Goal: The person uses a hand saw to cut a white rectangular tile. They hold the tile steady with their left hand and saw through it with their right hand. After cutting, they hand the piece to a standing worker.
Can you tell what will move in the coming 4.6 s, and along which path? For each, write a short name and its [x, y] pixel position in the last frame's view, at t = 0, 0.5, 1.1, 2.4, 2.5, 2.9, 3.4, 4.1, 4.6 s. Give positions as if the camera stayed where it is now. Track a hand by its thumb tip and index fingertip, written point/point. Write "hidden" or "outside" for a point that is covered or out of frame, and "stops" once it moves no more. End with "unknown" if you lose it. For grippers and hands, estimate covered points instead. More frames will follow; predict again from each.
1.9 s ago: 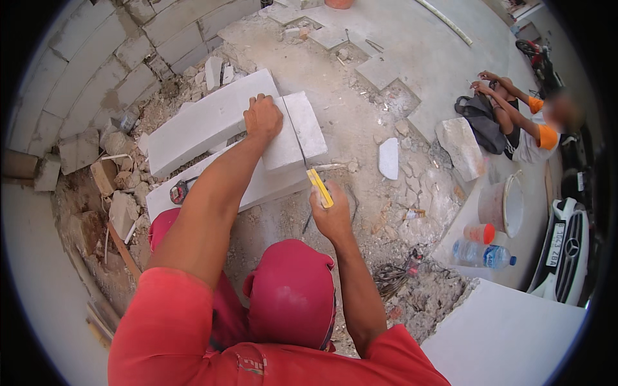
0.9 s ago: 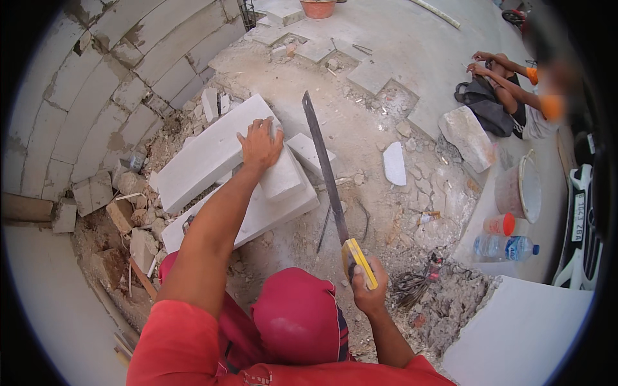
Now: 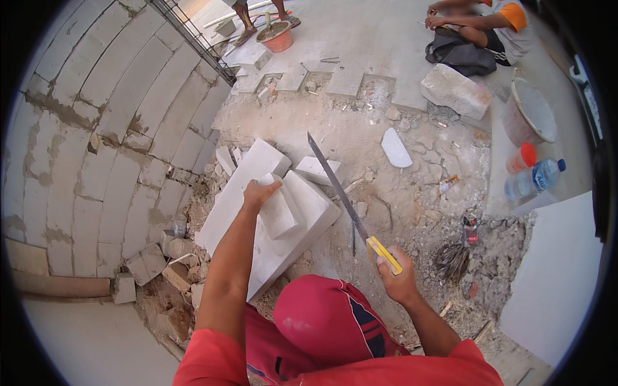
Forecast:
hand saw with yellow handle: [353, 216] [357, 214] [349, 217] [330, 219] [320, 203] [312, 191] [302, 179] [302, 187] [299, 173]
white rectangular block piece: [279, 207] [281, 198] [302, 203] [299, 216] [301, 216] [299, 217] [298, 217] [296, 219] [301, 216]
left hand: [279, 183]/[253, 182] [294, 212]/[249, 208] [300, 206]/[276, 212] [283, 176]/[276, 180] [284, 176]/[277, 180] [285, 175]/[280, 180] [282, 177]/[277, 182] [280, 178]/[277, 184] [283, 177]/[282, 185]
right hand: [378, 259]/[383, 261] [382, 259]/[386, 262] [374, 266]/[378, 265] [358, 254]/[362, 251] [349, 239]/[354, 237] [336, 226]/[342, 224] [322, 208]/[328, 207] [323, 214]/[330, 213] [317, 208]/[326, 208]

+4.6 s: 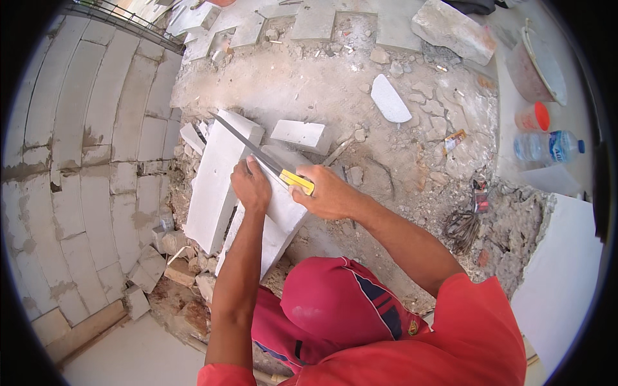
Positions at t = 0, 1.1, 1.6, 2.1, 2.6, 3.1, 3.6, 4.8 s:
hand saw with yellow handle: [266, 160] [286, 183] [317, 214] [298, 191] [298, 191] [310, 208] [331, 230] [308, 215]
left hand: [250, 159]/[251, 167] [246, 157]/[244, 163] [244, 158]/[244, 167] [245, 158]/[243, 163] [242, 158]/[243, 168] [242, 156]/[242, 164] stops
right hand: [298, 199]/[309, 194] [322, 226]/[329, 218] [354, 263]/[352, 246] [336, 242]/[337, 227] [336, 245]/[337, 228] [351, 257]/[350, 241] [364, 270]/[364, 258] [347, 260]/[349, 250]

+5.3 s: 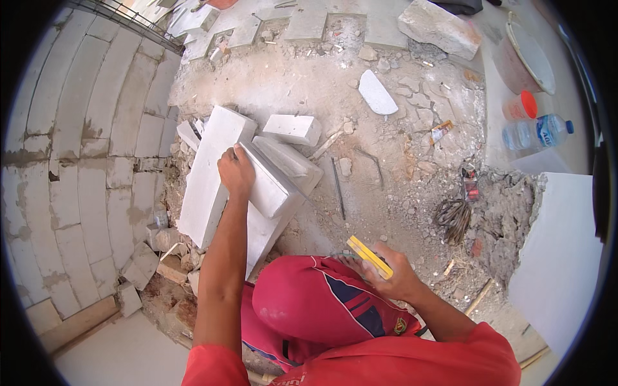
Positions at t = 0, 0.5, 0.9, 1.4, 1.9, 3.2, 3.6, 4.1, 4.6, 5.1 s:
hand saw with yellow handle: [321, 214] [314, 166] [320, 180] [305, 210] [278, 186] [251, 165] [260, 171] [265, 146] [265, 152] [262, 158]
white rectangular block piece: [269, 184] [272, 179] [262, 174] [238, 165] [251, 171] [243, 171] [244, 173] [246, 168] [245, 170] [246, 174]
left hand: [239, 143]/[236, 149] [241, 140]/[238, 148] [243, 143]/[220, 149] [254, 175]/[215, 156] [256, 187]/[229, 166] [253, 184]/[224, 167] [251, 188]/[225, 170] [255, 185]/[227, 167] [252, 187]/[224, 170] [254, 190]/[225, 173]
right hand: [351, 250]/[355, 244] [345, 213]/[349, 212] [360, 232]/[365, 229] [359, 266]/[360, 253] [318, 239]/[322, 225] [287, 213]/[291, 199] [289, 216]/[296, 204] [288, 191]/[294, 182] [287, 200]/[294, 193] [288, 205]/[295, 196]

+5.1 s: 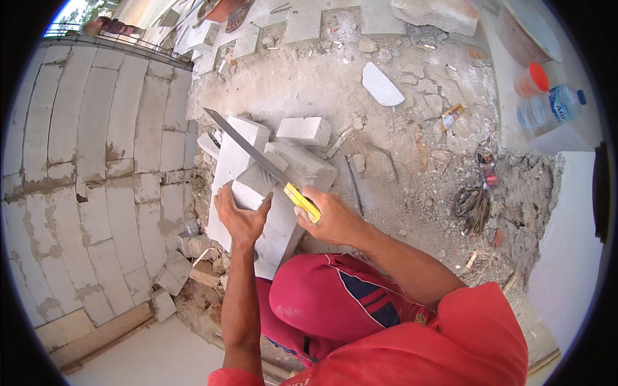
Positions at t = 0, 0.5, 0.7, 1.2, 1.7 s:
hand saw with yellow handle: [268, 167] [268, 151] [272, 168] [273, 152] [273, 157]
white rectangular block piece: [258, 182] [256, 174] [253, 180] [256, 176] [246, 165]
left hand: [267, 197]/[238, 184] [266, 194]/[236, 180] [265, 195]/[237, 182] [261, 190]/[232, 176] [247, 166]/[223, 157]
right hand: [296, 209]/[304, 200] [294, 196]/[300, 184] [297, 208]/[303, 195] [297, 186]/[307, 180] [306, 182]/[315, 178]

